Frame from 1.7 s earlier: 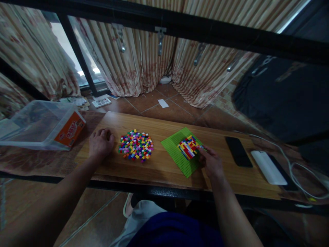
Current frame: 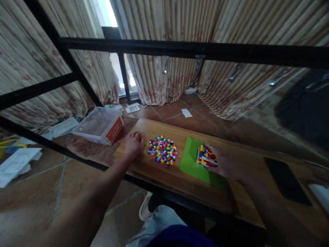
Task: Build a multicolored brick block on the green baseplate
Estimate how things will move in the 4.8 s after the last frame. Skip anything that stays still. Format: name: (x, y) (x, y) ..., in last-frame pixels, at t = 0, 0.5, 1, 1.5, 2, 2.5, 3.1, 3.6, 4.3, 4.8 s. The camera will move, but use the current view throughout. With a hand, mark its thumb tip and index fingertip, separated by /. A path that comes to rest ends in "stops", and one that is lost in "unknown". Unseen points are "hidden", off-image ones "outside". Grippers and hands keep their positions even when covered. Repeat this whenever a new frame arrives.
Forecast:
small pink brick: hidden (177, 156) (181, 157) (192, 166) (186, 160) (180, 155) stops
small red brick: hidden hidden hidden hidden (182, 157) (202, 156) (213, 154) stops
right hand: (207, 167)/(204, 145) (178, 157)/(174, 156) (182, 157)/(177, 155) (195, 165)/(191, 165) (181, 157)/(178, 158) (201, 158)/(199, 157) (216, 154)/(213, 156) (213, 155)/(211, 155) (216, 153)/(212, 154) (213, 152)/(210, 154)

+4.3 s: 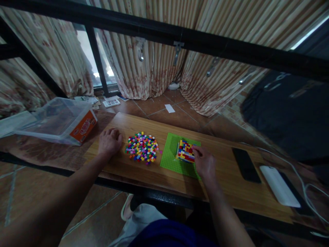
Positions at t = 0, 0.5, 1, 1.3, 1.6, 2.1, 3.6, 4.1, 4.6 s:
small pink brick: (161, 152) (161, 152) (161, 152) (161, 152) (161, 152) (161, 152) (193, 147) stops
right hand: (194, 148)/(190, 149) (191, 147)/(189, 149) (195, 146)/(197, 145) (193, 145)/(196, 144) (192, 145)/(192, 144) (178, 149)/(175, 148) (195, 149)/(193, 149) (192, 148)/(194, 147) (191, 148)/(194, 146)

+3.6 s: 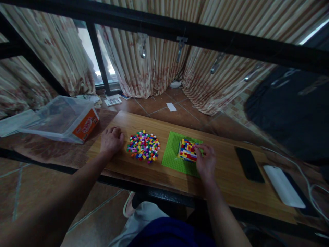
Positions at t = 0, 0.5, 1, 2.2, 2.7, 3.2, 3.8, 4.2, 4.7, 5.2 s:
small purple brick: (150, 163) (150, 163) (150, 163) (149, 160) (157, 159) (171, 158) (188, 155) (199, 149) (197, 147) (196, 145)
right hand: (197, 148)/(195, 148) (194, 147)/(196, 146) (193, 147)/(196, 145) (149, 162)/(147, 164) (157, 159)/(154, 161) (160, 153)/(156, 154) (191, 155)/(188, 153) (201, 151)/(198, 150) (197, 146)/(197, 147) (197, 144)/(196, 146)

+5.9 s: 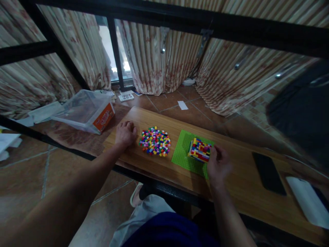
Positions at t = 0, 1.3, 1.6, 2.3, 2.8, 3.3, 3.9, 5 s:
small red brick: hidden hidden hidden (165, 153) (183, 162) (214, 150) (212, 148) (211, 149)
right hand: (212, 148)/(210, 147) (165, 158)/(163, 161) (166, 159)/(161, 161) (168, 157)/(163, 155) (186, 162)/(183, 162) (215, 150)/(212, 149) (212, 149)/(217, 142) (214, 147)/(214, 147)

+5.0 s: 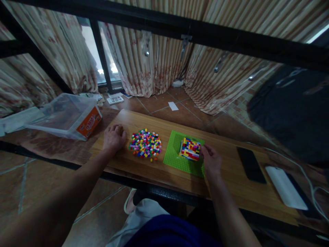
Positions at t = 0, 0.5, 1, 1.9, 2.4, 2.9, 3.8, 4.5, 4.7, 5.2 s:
small orange brick: (156, 158) (155, 159) (161, 159) (195, 148) (195, 147) hidden hidden hidden hidden hidden
small yellow brick: (151, 160) (151, 160) (151, 160) (151, 160) (151, 160) (151, 160) (151, 160) (154, 161) (164, 160) (194, 155)
right hand: (202, 146)/(203, 145) (158, 163)/(155, 159) (161, 159)/(158, 160) (195, 148)/(192, 150) (196, 147)/(193, 147) (196, 143)/(198, 140) (181, 155)/(179, 151) (155, 162)/(152, 164) (162, 163)/(158, 166) (194, 156)/(193, 156)

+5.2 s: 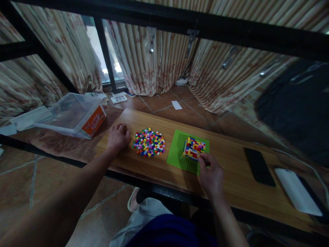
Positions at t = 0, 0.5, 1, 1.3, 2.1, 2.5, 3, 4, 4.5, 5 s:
small yellow brick: (198, 155) (201, 147) (201, 146) (201, 146) hidden hidden hidden hidden hidden hidden
small yellow brick: hidden hidden hidden hidden hidden (149, 156) (154, 158) (189, 162) (199, 147) (195, 146)
right hand: (199, 157)/(198, 156) (201, 148)/(200, 148) (198, 148)/(201, 145) (197, 148)/(201, 145) (166, 157)/(163, 156) (150, 157)/(149, 155) (157, 157)/(153, 157) (189, 164)/(187, 162) (200, 149)/(196, 150) (196, 147)/(192, 148)

